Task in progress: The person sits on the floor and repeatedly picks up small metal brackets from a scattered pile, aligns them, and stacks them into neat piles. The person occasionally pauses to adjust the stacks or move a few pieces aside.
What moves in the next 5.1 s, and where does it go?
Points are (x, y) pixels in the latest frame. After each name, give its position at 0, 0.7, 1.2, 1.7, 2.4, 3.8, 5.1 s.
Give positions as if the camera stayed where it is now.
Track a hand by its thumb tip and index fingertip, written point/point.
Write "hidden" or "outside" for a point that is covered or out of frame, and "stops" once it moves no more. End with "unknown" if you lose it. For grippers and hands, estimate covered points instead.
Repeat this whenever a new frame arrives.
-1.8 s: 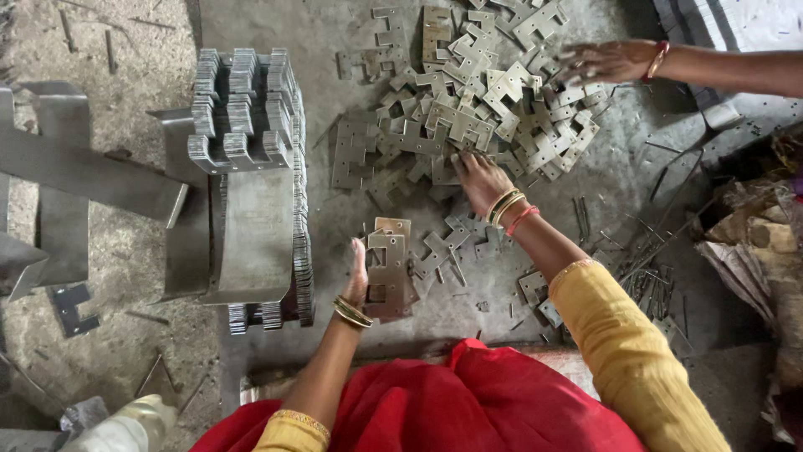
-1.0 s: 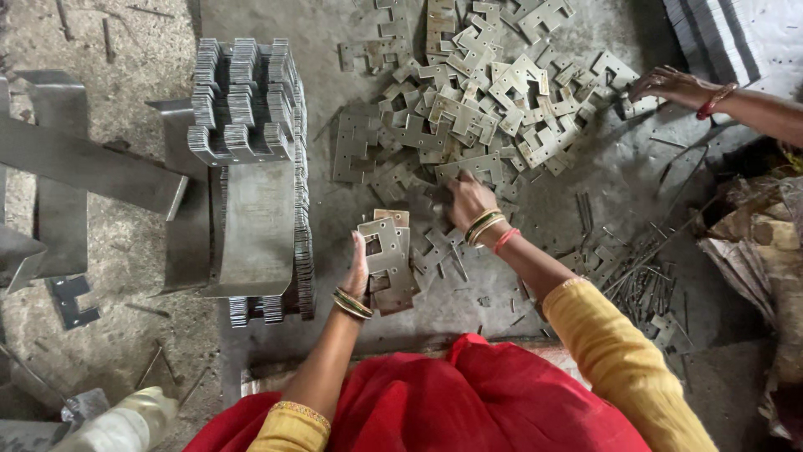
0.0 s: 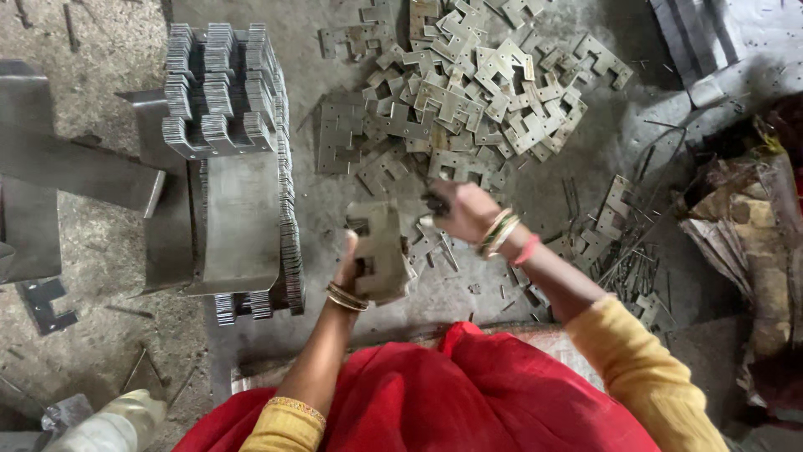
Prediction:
stack of notched metal brackets: (378, 254) (379, 251) (385, 253) (384, 253) (388, 252) (381, 255) (267, 145)
left hand: (350, 235)/(390, 237) (339, 226)/(374, 224) (366, 236)/(389, 229) (359, 238)/(379, 232) (357, 244)/(381, 238) (344, 243)/(382, 234) (240, 204)/(216, 164)
right hand: (430, 221)/(431, 198) (437, 212)/(424, 183) (477, 217)/(463, 198) (483, 219)/(479, 192) (474, 212)/(478, 183) (459, 123)/(446, 87) (246, 161)/(275, 89)

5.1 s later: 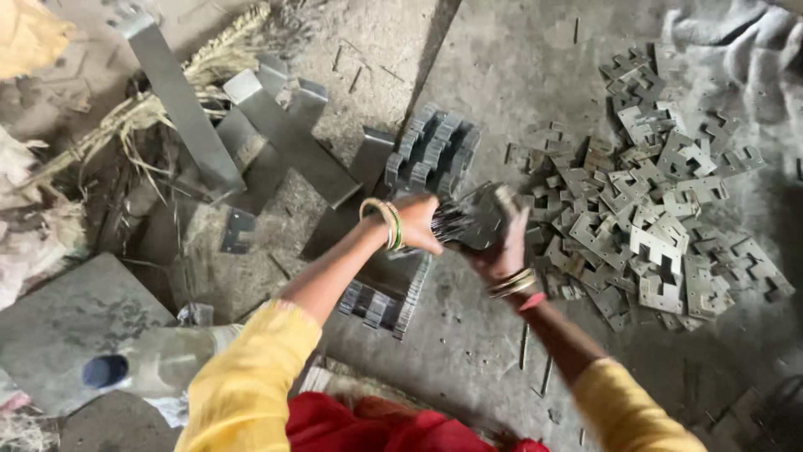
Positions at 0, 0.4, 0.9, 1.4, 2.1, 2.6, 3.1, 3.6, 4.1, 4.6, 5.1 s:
stack of notched metal brackets: (470, 220) (432, 209) (416, 189) (432, 217) stops
stack of notched metal brackets: hidden hidden hidden hidden hidden (513, 214) (527, 220) (519, 283) (500, 301) (532, 325) (547, 339)
long metal wire tongs: outside outside outside outside outside (723, 205) (672, 253) (656, 358) (685, 382) (702, 434) outside
left hand: (434, 250)/(429, 218) (408, 226)/(401, 165) (374, 157)/(378, 159) (502, 250)/(492, 233) (530, 239)/(507, 219) (525, 242)/(510, 232) (527, 239)/(519, 232) (522, 300)/(519, 291) (501, 304)/(495, 301) (536, 326)/(528, 322) (545, 345)/(556, 330)
right hand: (479, 223)/(508, 188) (426, 231)/(461, 205) (410, 224)/(461, 189) (633, 323)/(633, 326) outside (692, 247)/(707, 252) (643, 313)/(654, 293) (620, 406)/(641, 389) (621, 421)/(657, 410) outside outside

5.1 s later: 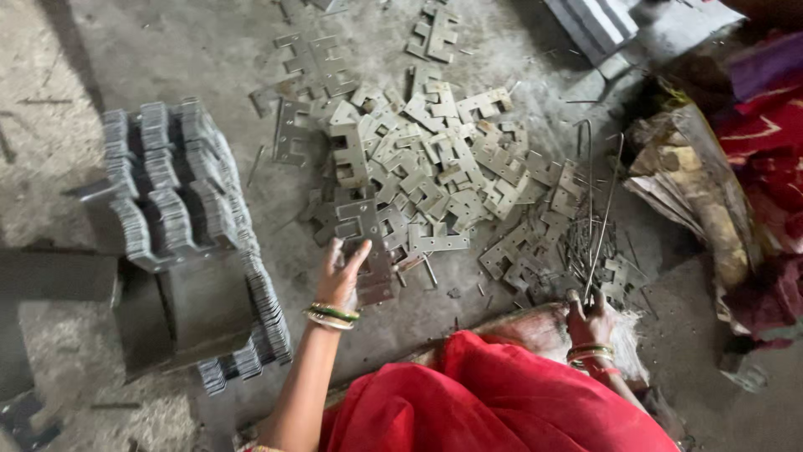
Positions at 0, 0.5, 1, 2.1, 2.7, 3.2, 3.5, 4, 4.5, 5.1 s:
stack of notched metal brackets: (364, 251) (372, 264) (405, 252) (386, 260) (388, 272) (369, 261) (367, 268) (365, 273) (363, 277) (380, 279)
long metal wire tongs: (595, 245) (586, 230) stops
left hand: (367, 257)/(365, 238) (379, 267)/(367, 253) (400, 236)/(398, 237) (381, 249)/(391, 239) (374, 247)/(374, 237) (372, 259)/(362, 250) (340, 252)/(353, 247) (331, 257)/(346, 250) (336, 260)/(346, 256) (356, 247)/(390, 255)
right hand: (570, 295)/(589, 288) (490, 176)/(483, 146) (485, 197)/(477, 179) (458, 178)/(452, 170) (429, 217)/(416, 201) (419, 188)/(417, 170) (404, 230)/(409, 212) (412, 244)/(406, 228) (433, 204)/(432, 194) (493, 203)/(476, 180)

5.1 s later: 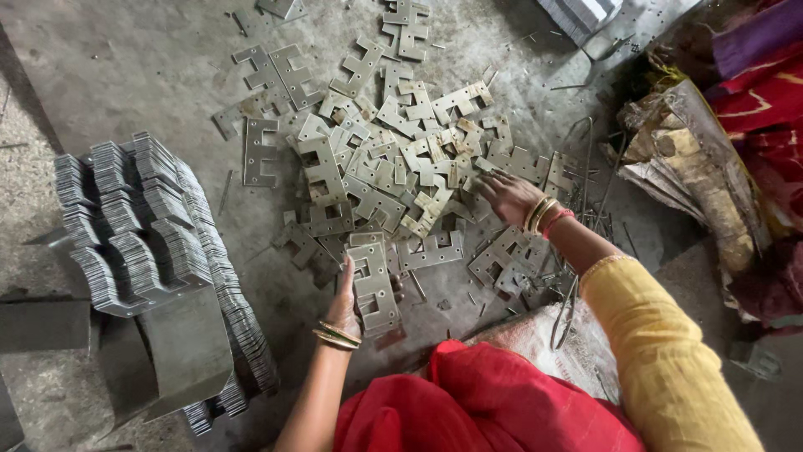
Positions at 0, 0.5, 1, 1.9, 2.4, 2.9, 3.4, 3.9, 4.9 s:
stack of notched metal brackets: (373, 288) (384, 278) (399, 269) (403, 272) (407, 273) (413, 268) (402, 268) (394, 278) (383, 288)
left hand: (345, 257)/(382, 261) (367, 254)/(389, 254) (389, 250)/(405, 251) (389, 251)/(417, 257) (414, 265)/(419, 264) (408, 261)/(415, 252) (395, 256)/(410, 252) (363, 255)/(392, 250) (332, 280)/(353, 267)
right hand: (490, 197)/(472, 174) (492, 196)/(479, 175) (485, 207)/(460, 186) (526, 165)/(522, 158) (492, 206)/(483, 179) (474, 225)/(462, 212) (506, 144)/(515, 138) (494, 214)/(488, 199) (431, 286)/(437, 241)

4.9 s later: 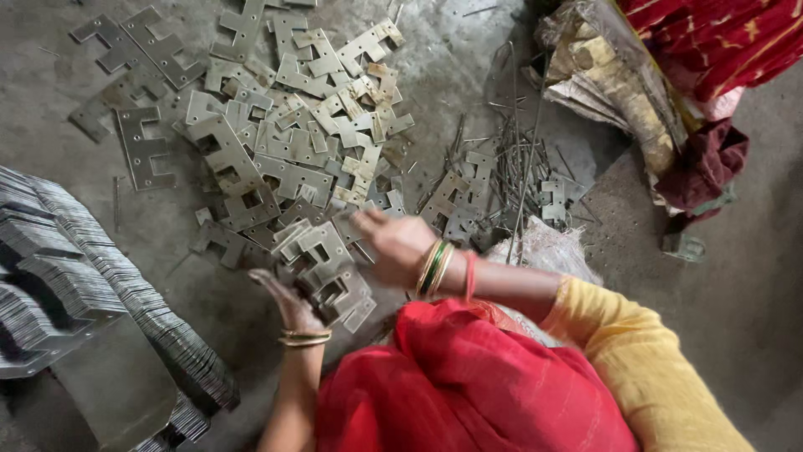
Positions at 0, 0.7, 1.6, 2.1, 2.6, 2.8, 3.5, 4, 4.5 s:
stack of notched metal brackets: (324, 272) (312, 285) (308, 288) (294, 301) (282, 306) (278, 306) (274, 323) (283, 309) (303, 300)
left hand: (261, 279)/(287, 257) (305, 284)/(316, 275) (309, 295)/(304, 276) (295, 300)/(293, 280) (279, 302)/(283, 282) (272, 302)/(278, 283) (270, 316)/(269, 294) (268, 302)/(280, 284) (272, 296)/(288, 278)
right hand: (366, 264)/(364, 214) (460, 181)/(456, 171) (382, 234)/(380, 224) (524, 177)/(522, 169) (512, 190)/(517, 179) (461, 235)/(453, 227) (461, 181)/(454, 177) (363, 226)/(349, 208) (382, 176)/(348, 161)

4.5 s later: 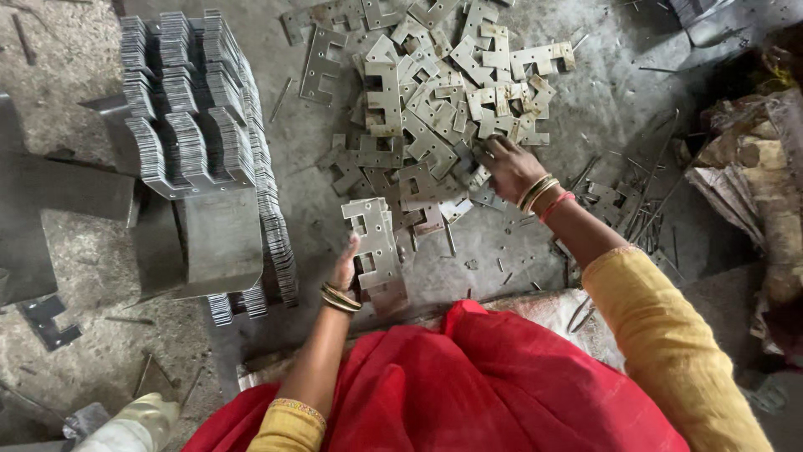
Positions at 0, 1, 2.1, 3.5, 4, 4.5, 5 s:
stack of notched metal brackets: (375, 251) (371, 245) (358, 244) (376, 235) (383, 235) (374, 238) (364, 235)
left hand: (354, 234)/(371, 227) (343, 240)/(363, 228) (336, 239)/(370, 222) (348, 231)/(371, 221) (354, 234)/(374, 225) (343, 235)/(373, 226) (337, 240)/(369, 227)
right hand: (499, 177)/(476, 151) (425, 196)/(444, 163) (435, 193)/(443, 159) (437, 212)/(434, 184) (446, 211)/(438, 186) (452, 185)/(439, 173) (475, 200)/(473, 176)

